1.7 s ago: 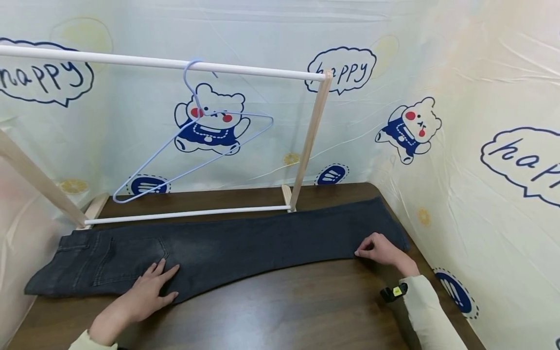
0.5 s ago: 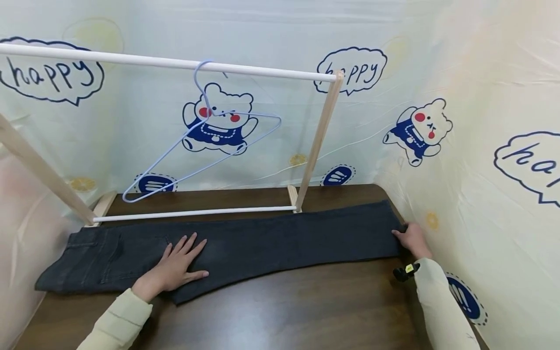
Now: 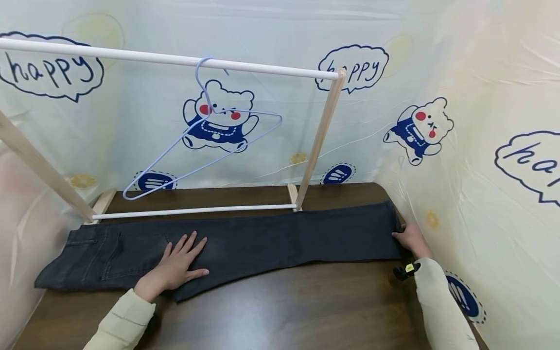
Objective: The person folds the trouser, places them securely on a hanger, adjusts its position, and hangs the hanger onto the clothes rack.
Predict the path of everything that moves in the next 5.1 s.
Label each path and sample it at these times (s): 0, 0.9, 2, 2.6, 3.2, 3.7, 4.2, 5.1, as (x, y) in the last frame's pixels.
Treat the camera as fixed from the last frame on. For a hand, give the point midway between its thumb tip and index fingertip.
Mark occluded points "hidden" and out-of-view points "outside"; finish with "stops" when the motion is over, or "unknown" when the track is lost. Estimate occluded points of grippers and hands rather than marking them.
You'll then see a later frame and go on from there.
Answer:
dark gray trousers: (232, 247) (232, 248) (229, 248) (226, 248) (224, 249) (222, 249) (200, 249) (199, 252)
right hand: (390, 234) (379, 210) (339, 214) (310, 225) (284, 227) (269, 224) (250, 226) (247, 253)

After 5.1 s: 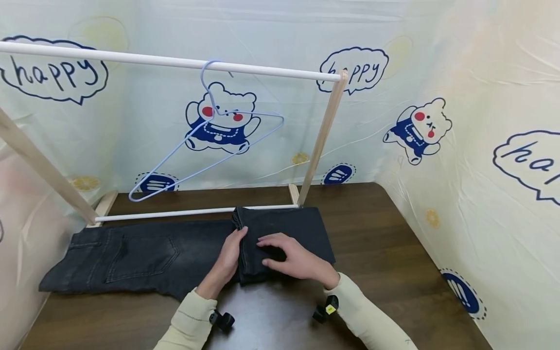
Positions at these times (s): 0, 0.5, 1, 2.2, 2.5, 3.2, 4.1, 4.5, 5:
dark gray trousers: (203, 253) (203, 252) (200, 252) (210, 254) (205, 252) (196, 254) (192, 259) (190, 258) (185, 254)
left hand: (240, 227) (241, 230) (237, 218) (211, 225) (196, 216) (178, 227) (170, 242) (166, 232) (152, 228)
right hand: (251, 253) (268, 255) (277, 250) (302, 240) (302, 243) (295, 247) (285, 253) (288, 252) (284, 251)

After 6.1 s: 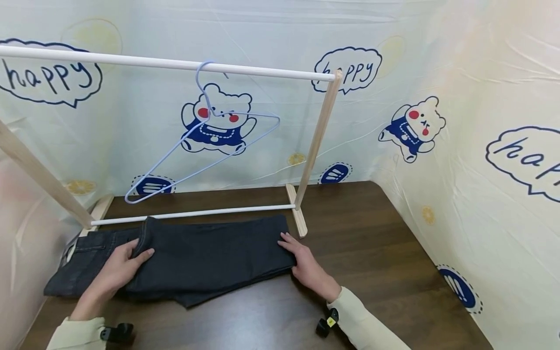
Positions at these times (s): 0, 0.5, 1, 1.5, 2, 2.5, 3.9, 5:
dark gray trousers: (177, 260) (175, 260) (174, 261) (176, 263) (180, 266) (204, 263) (266, 250) (271, 249)
left hand: (143, 244) (125, 239) (126, 250) (131, 254) (136, 256) (155, 255) (220, 248) (236, 248)
right hand: (281, 253) (268, 260) (264, 263) (274, 234) (275, 239) (288, 228) (344, 214) (347, 224)

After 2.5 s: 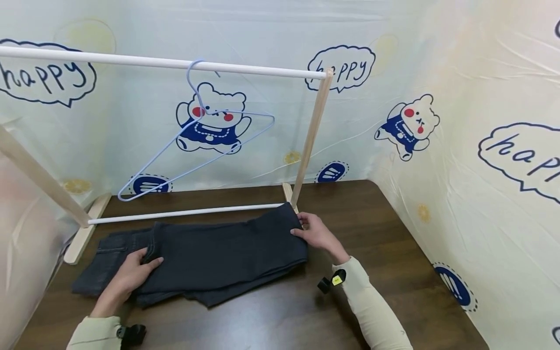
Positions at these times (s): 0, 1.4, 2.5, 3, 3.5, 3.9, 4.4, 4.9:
dark gray trousers: (200, 261) (261, 248) (266, 248) (266, 247) (265, 246) (264, 243) (260, 241) (255, 245)
left hand: (151, 253) (215, 246) (231, 246) (229, 246) (234, 230) (228, 218) (200, 211) (179, 223)
right hand: (283, 226) (339, 213) (343, 222) (343, 226) (329, 245) (333, 243) (340, 240) (332, 244)

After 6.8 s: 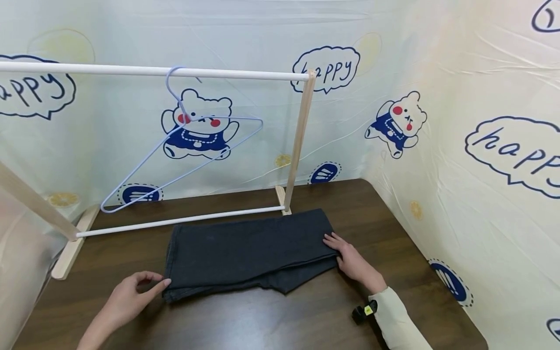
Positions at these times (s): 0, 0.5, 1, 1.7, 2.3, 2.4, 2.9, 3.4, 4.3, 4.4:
light blue wire hanger: (185, 147) (185, 147) (185, 147) (185, 147) (185, 147) (185, 147) (185, 147) (185, 147) (210, 152) (213, 152)
left hand: (157, 279) (154, 279) (159, 279) (155, 286) (180, 277) (181, 271) (154, 203) (138, 146) (198, 142) (197, 144)

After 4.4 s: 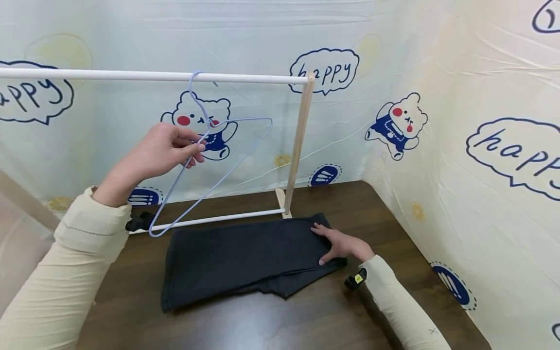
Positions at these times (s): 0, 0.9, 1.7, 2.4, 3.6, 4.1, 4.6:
light blue wire hanger: (212, 156) (226, 151) (254, 238) (267, 255) (272, 260) stops
left hand: (195, 148) (207, 154) (236, 240) (249, 254) (251, 262) stops

